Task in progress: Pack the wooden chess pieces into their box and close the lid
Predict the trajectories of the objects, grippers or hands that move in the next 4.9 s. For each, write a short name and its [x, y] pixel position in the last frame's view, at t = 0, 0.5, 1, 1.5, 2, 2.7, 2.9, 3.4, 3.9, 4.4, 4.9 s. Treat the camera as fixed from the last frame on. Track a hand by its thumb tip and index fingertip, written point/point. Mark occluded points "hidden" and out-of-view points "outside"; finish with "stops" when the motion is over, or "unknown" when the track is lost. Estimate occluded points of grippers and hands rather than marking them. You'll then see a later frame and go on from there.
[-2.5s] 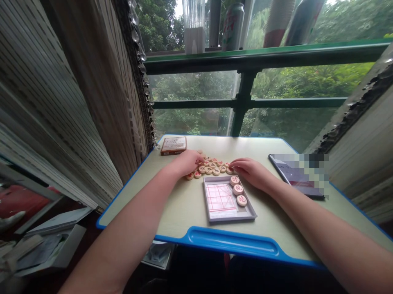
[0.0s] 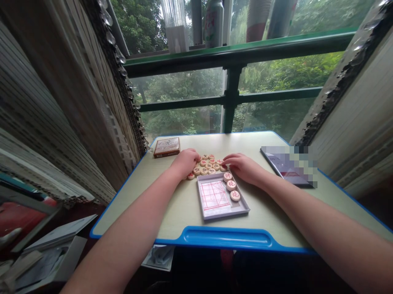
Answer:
left hand: [195, 159]/[200, 161] [186, 157]/[192, 155] [181, 155]/[186, 151] [187, 155]/[187, 156] [188, 156]/[188, 156] [188, 158]/[188, 157] [191, 156]/[189, 157] [191, 159]/[190, 158] [188, 158]/[189, 155] [179, 157]/[186, 154] [186, 162]/[188, 159]
right hand: [231, 164]/[220, 166] [230, 161]/[220, 151] [211, 157]/[205, 160] [194, 149]/[188, 150] [197, 152]/[190, 151] [197, 150]/[196, 148] [198, 151]/[194, 144] [196, 151]/[190, 152] [197, 153]/[190, 153] [190, 163]/[188, 161] [192, 164]/[189, 162]

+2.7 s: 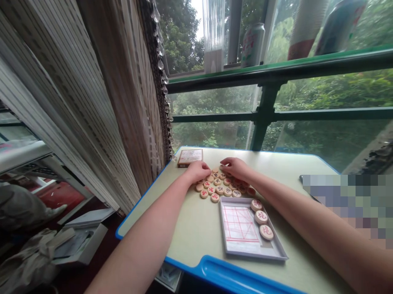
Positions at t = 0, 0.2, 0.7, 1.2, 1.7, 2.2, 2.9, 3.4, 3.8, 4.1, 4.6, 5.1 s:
left hand: [211, 174]/[212, 173] [215, 173]/[212, 173] [214, 176]/[213, 175] [211, 174]/[213, 171] [203, 172]/[209, 169] [209, 178]/[211, 175] [209, 171]/[210, 170] [210, 174]/[211, 168] [203, 176]/[209, 168] [205, 177]/[210, 170] [213, 179]/[214, 174] [212, 180]/[213, 172]
right hand: [222, 167]/[220, 164] [223, 169]/[219, 160] [221, 168]/[215, 168] [222, 171]/[214, 169] [214, 181]/[211, 178] [216, 181]/[213, 178] [222, 177]/[217, 180] [225, 170]/[221, 173] [221, 170]/[217, 172] [229, 163]/[223, 164] [244, 162]/[241, 163] [241, 164]/[238, 166]

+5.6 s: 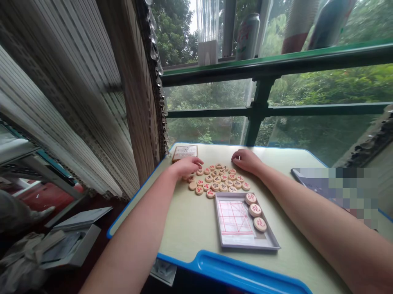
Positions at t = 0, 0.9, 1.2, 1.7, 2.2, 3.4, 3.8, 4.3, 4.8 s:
left hand: [196, 170]/[203, 164] [193, 173]/[193, 170] [194, 172]/[195, 169] [191, 182]/[190, 179] [197, 177]/[198, 178] [214, 186]/[219, 181] [198, 182]/[196, 178] [181, 186]/[185, 181] [188, 181]/[194, 176]
right hand: [235, 159]/[232, 161] [234, 159]/[232, 161] [235, 159]/[232, 161] [234, 159]/[232, 161] [231, 160]/[227, 162] [231, 161]/[228, 163] [231, 162]/[228, 164] [230, 162]/[227, 164] [227, 177]/[226, 174]

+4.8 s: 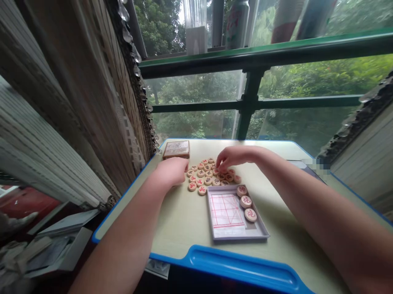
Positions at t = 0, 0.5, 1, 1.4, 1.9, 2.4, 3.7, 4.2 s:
round wooden chess piece with red character: hidden [213, 172] [214, 168] [259, 188] [261, 224] [258, 219] [256, 215] [257, 216]
left hand: [179, 177]/[186, 171] [197, 162]/[198, 164] [205, 168]/[204, 172] [215, 165]/[212, 173] [216, 180]/[206, 185] [216, 174]/[207, 182] [219, 181]/[211, 187] [245, 211]/[233, 203]
right hand: [219, 170]/[218, 168] [212, 174]/[216, 171] [214, 169]/[216, 168] [257, 189]/[253, 185] [267, 230]/[263, 229] [263, 225]/[266, 228] [262, 216]/[257, 219] [258, 210]/[256, 203]

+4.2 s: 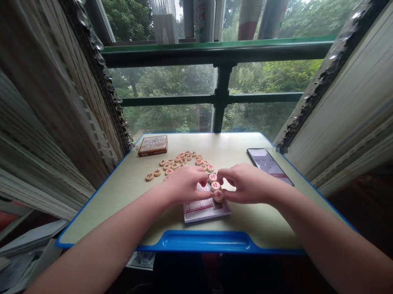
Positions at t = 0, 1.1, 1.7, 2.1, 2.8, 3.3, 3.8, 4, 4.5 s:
round wooden chess piece with red character: hidden hidden hidden hidden [219, 169] [210, 169] [209, 170] [209, 170] [202, 193]
left hand: [212, 193]/[203, 188] [213, 195]/[208, 197] [202, 173]/[200, 175] [197, 176]/[202, 178] [194, 173]/[199, 174] [210, 172]/[211, 169] [208, 175]/[211, 166] [209, 176]/[211, 168] [199, 198]/[201, 190]
right hand: [222, 191]/[221, 185] [224, 198]/[219, 193] [218, 183]/[219, 181] [220, 170]/[209, 169] [217, 172]/[215, 166] [212, 176]/[209, 166] [210, 174]/[213, 173] [210, 175]/[213, 175] [215, 165]/[223, 176]

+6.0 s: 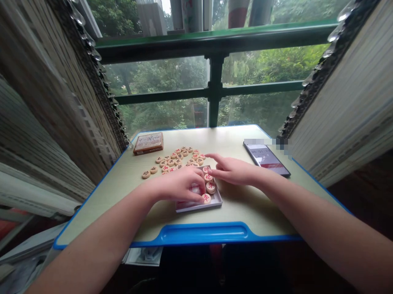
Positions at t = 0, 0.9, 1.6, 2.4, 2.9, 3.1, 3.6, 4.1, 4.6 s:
left hand: [207, 201]/[205, 199] [207, 198]/[202, 200] [210, 200]/[200, 200] [211, 200]/[201, 201] [196, 178]/[189, 183] [185, 166]/[182, 167] [186, 169]/[184, 173] [185, 156]/[184, 160] [191, 166]/[190, 169]
right hand: [209, 172]/[204, 157] [208, 169]/[206, 162] [207, 172]/[207, 166] [208, 173]/[207, 167] [211, 164]/[212, 171] [211, 164]/[212, 168] [218, 157]/[206, 156] [212, 161]/[211, 162] [214, 158]/[214, 158]

